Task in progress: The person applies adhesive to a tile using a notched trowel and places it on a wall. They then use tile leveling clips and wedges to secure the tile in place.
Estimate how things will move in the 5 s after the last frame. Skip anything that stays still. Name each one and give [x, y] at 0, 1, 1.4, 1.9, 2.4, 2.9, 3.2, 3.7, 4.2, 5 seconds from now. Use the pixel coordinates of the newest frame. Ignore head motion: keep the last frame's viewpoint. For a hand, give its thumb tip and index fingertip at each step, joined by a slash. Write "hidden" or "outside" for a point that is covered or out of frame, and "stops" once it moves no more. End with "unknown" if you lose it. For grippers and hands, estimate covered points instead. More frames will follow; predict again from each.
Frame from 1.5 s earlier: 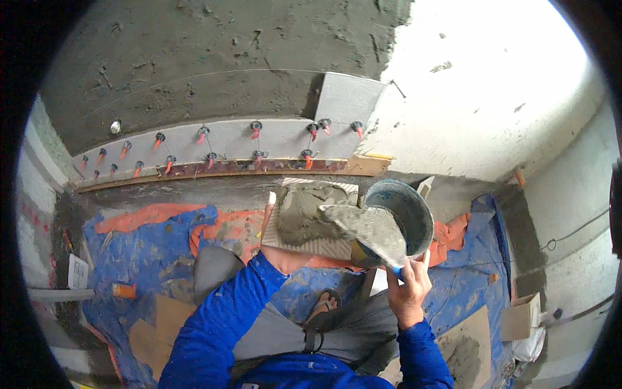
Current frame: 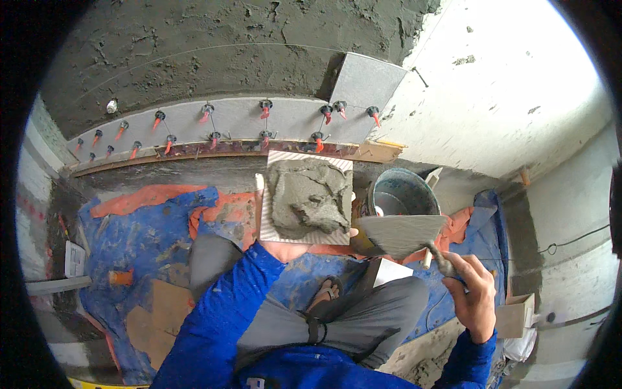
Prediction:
grey square ceramic tile: [307, 198] [306, 198] [309, 199] [315, 203] [323, 211] [322, 218] [322, 221] [314, 212] [305, 203] [304, 210]
pointed trowel with blue and white handle: [408, 239] [370, 259] [348, 257] [338, 261] [367, 224] [391, 228] [399, 230] [392, 246] [369, 257] [326, 256]
left hand: [266, 174]/[323, 167] [258, 180]/[306, 166] [266, 186]/[313, 172] [272, 192]/[320, 181] [280, 193]/[331, 189] [285, 193]/[334, 189] [287, 196]/[329, 193] unknown
right hand: [445, 283]/[447, 256] [403, 275]/[384, 270] [390, 270]/[370, 270] [381, 290]/[371, 261] [413, 275]/[393, 241] [424, 267]/[419, 239] [431, 270]/[426, 241] [435, 271]/[428, 254] [392, 288]/[374, 276] [368, 295]/[353, 273]

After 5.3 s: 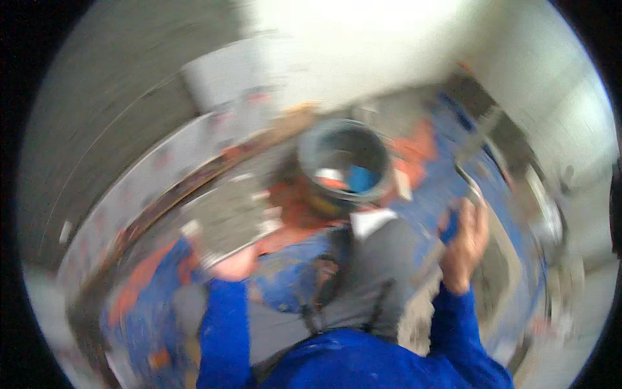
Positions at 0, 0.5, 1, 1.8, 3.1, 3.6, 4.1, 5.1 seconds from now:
grey square ceramic tile: [230, 219] [231, 232] [183, 211] [132, 159] [122, 87] [118, 95] [136, 104] [159, 108]
pointed trowel with blue and white handle: [470, 160] [426, 319] hidden hidden hidden hidden hidden hidden
left hand: [192, 231]/[221, 200] [197, 239]/[226, 217] [123, 242]/[152, 182] [108, 185]/[130, 149] [80, 195]/[97, 151] [85, 180]/[93, 148] [108, 125]/[95, 128] [128, 123]/[119, 122]
right hand: [465, 204]/[464, 186] [429, 310]/[427, 309] [333, 212]/[339, 195] [165, 172]/[163, 156] [149, 42]/[161, 38] [165, 60]/[171, 59] [177, 104]/[180, 105] [183, 112]/[198, 111]

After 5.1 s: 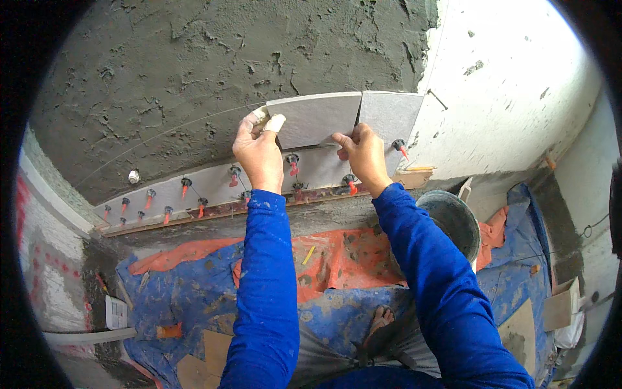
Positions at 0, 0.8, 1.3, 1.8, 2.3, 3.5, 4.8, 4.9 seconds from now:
grey square ceramic tile: [313, 120] [321, 129] [321, 125] [320, 122] stops
left hand: [278, 118]/[265, 110] [290, 127]/[280, 119] [289, 121]/[278, 115] [285, 130]/[272, 122] [303, 136]/[276, 127] [301, 138]/[281, 134] [291, 144]/[279, 139] [285, 148]/[276, 143]
right hand: [334, 135]/[347, 141] [340, 143]/[352, 148] [344, 130]/[357, 114] [340, 131]/[334, 103] [347, 225]/[347, 198] [349, 198]/[347, 173] [339, 158]/[334, 133] [354, 177]/[354, 158]

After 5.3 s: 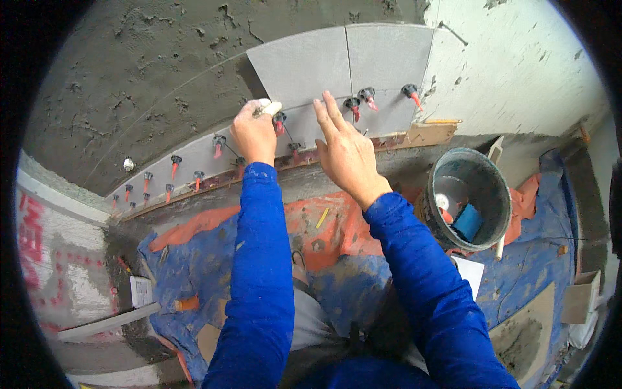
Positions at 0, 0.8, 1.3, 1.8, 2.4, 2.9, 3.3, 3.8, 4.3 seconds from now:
left hand: [272, 108]/[269, 102] [266, 107]/[263, 99] [275, 107]/[264, 103] [262, 102]/[258, 95] [268, 95]/[263, 96] [270, 84]/[257, 89] [271, 82]/[259, 88] [268, 84]/[260, 90] [270, 79]/[261, 89]
right hand: [324, 145]/[320, 102] [322, 138]/[329, 95] [321, 136]/[327, 95] [323, 133]/[327, 86] [325, 134]/[328, 85] [319, 110]/[312, 71] [310, 92]/[296, 63] stops

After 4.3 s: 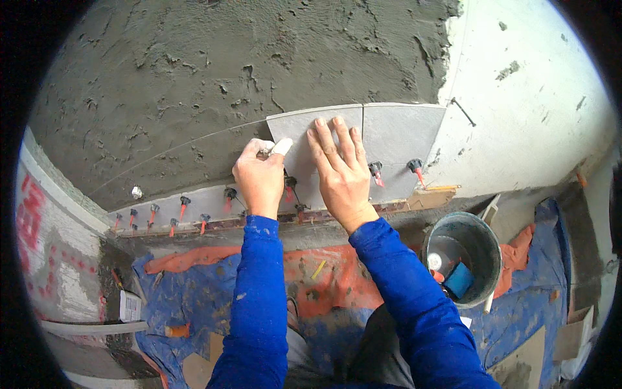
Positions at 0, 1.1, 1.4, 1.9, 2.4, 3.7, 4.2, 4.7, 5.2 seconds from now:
clear plastic bag of leveling clips: hidden hidden hidden hidden hidden hidden hidden [262, 381] [275, 371]
left hand: [285, 142]/[275, 150] [295, 163]/[261, 148] [338, 165]/[293, 127] [333, 162]/[295, 126] [334, 162]/[296, 126] [375, 234]/[388, 233] [260, 243]/[263, 233] [245, 376]/[242, 371] [266, 367]/[257, 361]
right hand: [320, 162]/[312, 132] [329, 256]/[330, 236] [330, 249]/[333, 232] [334, 254]/[336, 239] [331, 255]/[332, 239] [386, 238]/[390, 218] [400, 238]/[395, 238] [448, 237]/[444, 222] [455, 254]/[452, 246]

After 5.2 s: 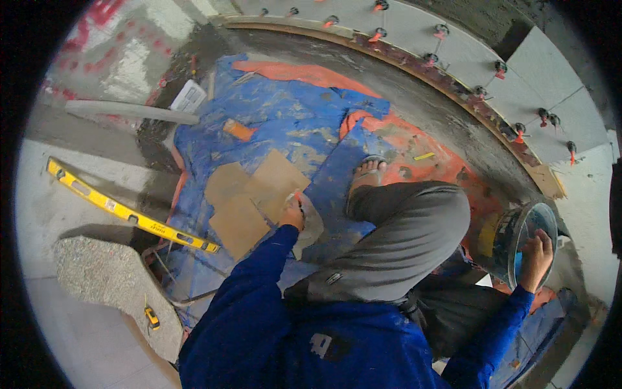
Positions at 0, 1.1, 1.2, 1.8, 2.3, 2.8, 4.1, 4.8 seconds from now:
clear plastic bag of leveling clips: [307, 224] [286, 219] [286, 219] [310, 226] [301, 226] [302, 227] [300, 233] [304, 229]
left hand: [303, 215]/[297, 203] [286, 212]/[288, 201] [284, 213]/[287, 203] [284, 185]/[294, 187] [286, 207]/[279, 207] [276, 216]/[273, 215] [294, 243]/[293, 232] [295, 227]/[288, 219]
right hand: [538, 237]/[538, 230] [521, 230]/[521, 224] [522, 231]/[522, 225] [515, 212]/[515, 202] [499, 219]/[496, 211] [494, 214]/[493, 206] [520, 231]/[518, 230] [512, 232]/[510, 231]

